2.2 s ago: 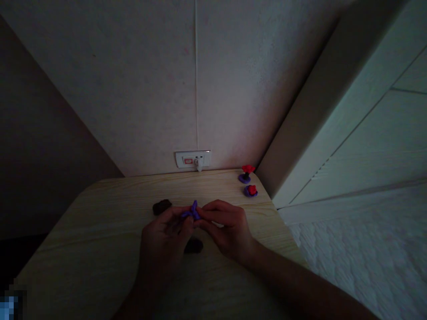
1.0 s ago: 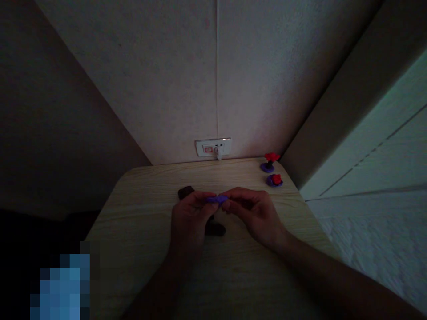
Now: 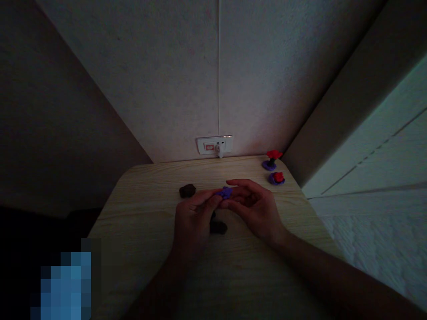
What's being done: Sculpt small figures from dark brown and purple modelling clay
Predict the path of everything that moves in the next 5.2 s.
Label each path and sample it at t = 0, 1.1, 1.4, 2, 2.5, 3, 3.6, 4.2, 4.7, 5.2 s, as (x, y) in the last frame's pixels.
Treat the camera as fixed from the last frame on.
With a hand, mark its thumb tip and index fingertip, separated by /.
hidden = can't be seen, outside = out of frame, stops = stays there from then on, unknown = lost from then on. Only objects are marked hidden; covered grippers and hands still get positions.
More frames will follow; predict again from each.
left hand: (220, 195)/(224, 191) (223, 198)/(226, 188) (220, 195)/(223, 188) (223, 199)/(226, 192) (221, 194)/(220, 188) (221, 197)/(217, 194) (223, 200)/(223, 193) (219, 198)/(216, 193) (223, 201)/(218, 189) (222, 198)/(221, 196)
right hand: (223, 206)/(227, 185) (228, 197)/(227, 192) (226, 198)/(224, 182) (225, 202)/(219, 204) (226, 196)/(229, 187) (220, 206)/(219, 197) (224, 204)/(228, 194) (218, 213)/(217, 197) (222, 205)/(219, 196) (220, 205)/(217, 201)

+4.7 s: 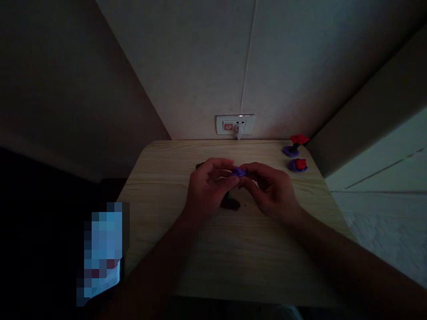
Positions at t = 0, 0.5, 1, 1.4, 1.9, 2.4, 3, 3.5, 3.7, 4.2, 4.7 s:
purple clay lump: (239, 172) (238, 174) (239, 173) (241, 174) (242, 177) (244, 175) (240, 175) (238, 176) (240, 175) (240, 176) (243, 181)
left hand: (240, 177)/(235, 166) (239, 175)/(238, 173) (238, 174)/(232, 167) (239, 176)/(232, 171) (242, 180)/(235, 167) (242, 179)/(239, 172) (239, 174)/(236, 171) (239, 172)/(239, 169) (241, 173)/(240, 173) (240, 174)/(232, 157) (246, 177)/(237, 159)
right hand: (239, 181)/(235, 173) (237, 180)/(234, 177) (243, 176)/(244, 166) (236, 187)/(237, 169) (243, 180)/(238, 175) (244, 185)/(250, 177) (240, 185)/(235, 185) (240, 188)/(241, 175) (244, 183)/(240, 180) (239, 184)/(237, 162) (243, 183)/(231, 177)

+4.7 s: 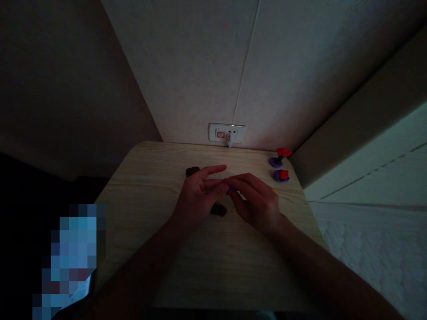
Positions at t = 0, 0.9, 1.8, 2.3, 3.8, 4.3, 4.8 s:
purple clay lump: (232, 188) (241, 169) (244, 171) (249, 173) hidden (245, 185) (247, 183)
left hand: (234, 184)/(227, 167) (203, 164)/(206, 162) (221, 218)/(228, 209) (218, 213)/(226, 206) (223, 219)/(229, 208) stops
right hand: (231, 190)/(220, 184) (239, 169)/(237, 163) (245, 167)/(237, 163) (253, 157)/(242, 175) (241, 169)/(250, 185) (239, 174)/(240, 182) (236, 171)/(243, 190)

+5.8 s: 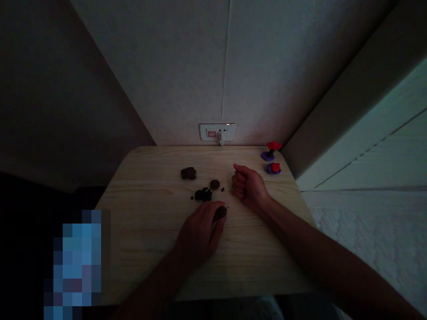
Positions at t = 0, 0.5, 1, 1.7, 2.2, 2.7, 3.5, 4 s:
purple clay lump: (238, 175) (236, 174) (234, 172) (238, 172) (241, 171) (249, 179) (231, 182) (239, 206)
dark brown clay log: (219, 213) (222, 216) (226, 219) (224, 217) stops
left hand: (222, 218)/(225, 206) (224, 221)/(227, 211) (225, 222)/(231, 208) (225, 224)/(230, 212) (223, 222)/(228, 212) (222, 222)/(227, 214) (204, 198)/(199, 182) (206, 199)/(204, 189)
right hand: (232, 165)/(245, 180) (235, 165)/(244, 177) (229, 177)/(230, 168) (237, 165)/(247, 175) (240, 165)/(234, 161) (247, 160)/(251, 172) (229, 169)/(223, 175) (226, 175)/(226, 177)

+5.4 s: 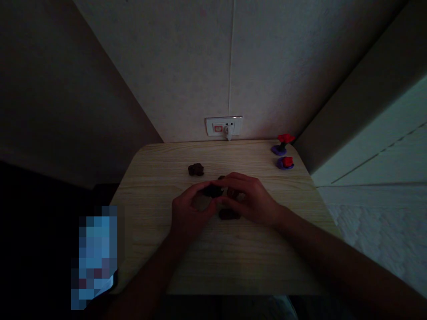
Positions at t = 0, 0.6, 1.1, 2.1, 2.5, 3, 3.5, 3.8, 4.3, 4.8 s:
left hand: (216, 199)/(211, 183) (215, 194)/(214, 187) (219, 196)/(216, 185) (218, 190)/(217, 185) (216, 189)/(214, 184) (213, 191)/(209, 182) (217, 190)/(214, 183) (216, 189)/(215, 183) (216, 190)/(211, 183) (213, 187)/(211, 184)
right hand: (219, 201)/(210, 185) (221, 194)/(218, 183) (218, 194)/(216, 184) (216, 191)/(220, 186) (215, 191)/(218, 187) (211, 192)/(214, 191) (219, 185)/(220, 182) (216, 189)/(218, 185) (218, 185)/(221, 181) (215, 196)/(213, 187)

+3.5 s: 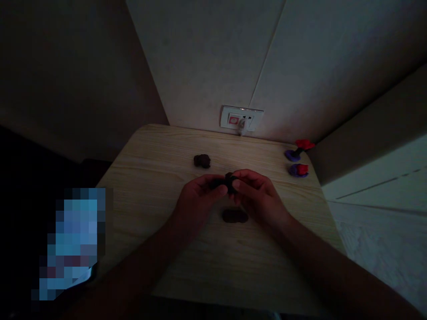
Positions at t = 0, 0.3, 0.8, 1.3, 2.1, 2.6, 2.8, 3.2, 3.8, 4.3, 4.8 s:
black clay lump: (225, 185) (222, 185) (224, 186) (219, 184) (218, 190) (225, 186) (226, 186) (225, 190) (222, 192) (227, 185) (222, 176)
left hand: (229, 187)/(224, 179) (225, 186)/(224, 179) (226, 187)/(220, 179) (222, 183)/(218, 179) (225, 187)/(225, 192) (226, 184)/(220, 173) (225, 186)/(226, 178) (222, 187)/(229, 183) (224, 186)/(227, 185) (229, 188)/(227, 179) (227, 176)/(225, 169)
right hand: (233, 183)/(232, 179) (227, 187)/(229, 182) (231, 182)/(232, 178) (224, 193)/(223, 184) (225, 193)/(224, 194) (228, 188)/(229, 183) (228, 187)/(230, 183) (222, 192)/(231, 189) (224, 191)/(223, 185) (230, 185)/(229, 177) (224, 190)/(223, 171)

